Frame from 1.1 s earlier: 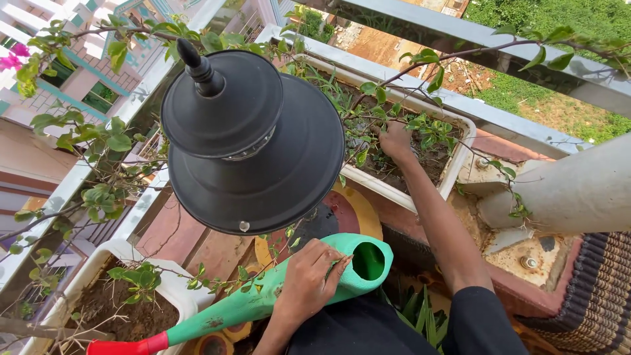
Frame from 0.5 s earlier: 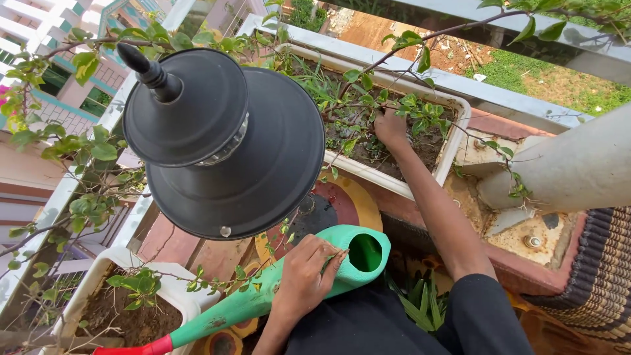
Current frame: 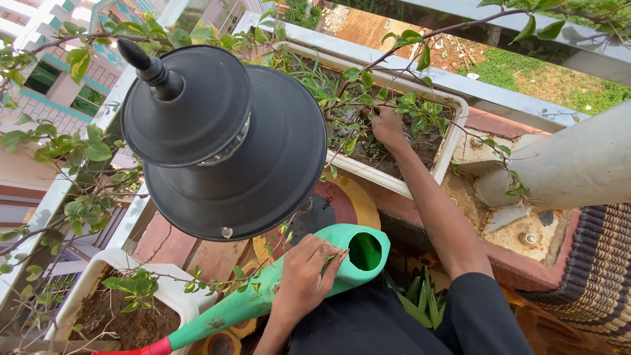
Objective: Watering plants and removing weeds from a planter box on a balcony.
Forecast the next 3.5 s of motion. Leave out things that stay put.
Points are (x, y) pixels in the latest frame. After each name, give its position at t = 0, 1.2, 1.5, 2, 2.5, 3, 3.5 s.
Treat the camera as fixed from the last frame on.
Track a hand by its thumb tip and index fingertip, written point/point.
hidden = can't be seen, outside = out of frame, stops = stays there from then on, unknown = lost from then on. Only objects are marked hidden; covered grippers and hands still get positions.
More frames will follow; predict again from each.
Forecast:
right hand: (375, 116)/(377, 108) (366, 111)/(378, 98) (363, 113)/(375, 101) (363, 119)/(371, 116) (363, 116)/(370, 113) (367, 115)/(371, 114) (366, 112)/(373, 111)

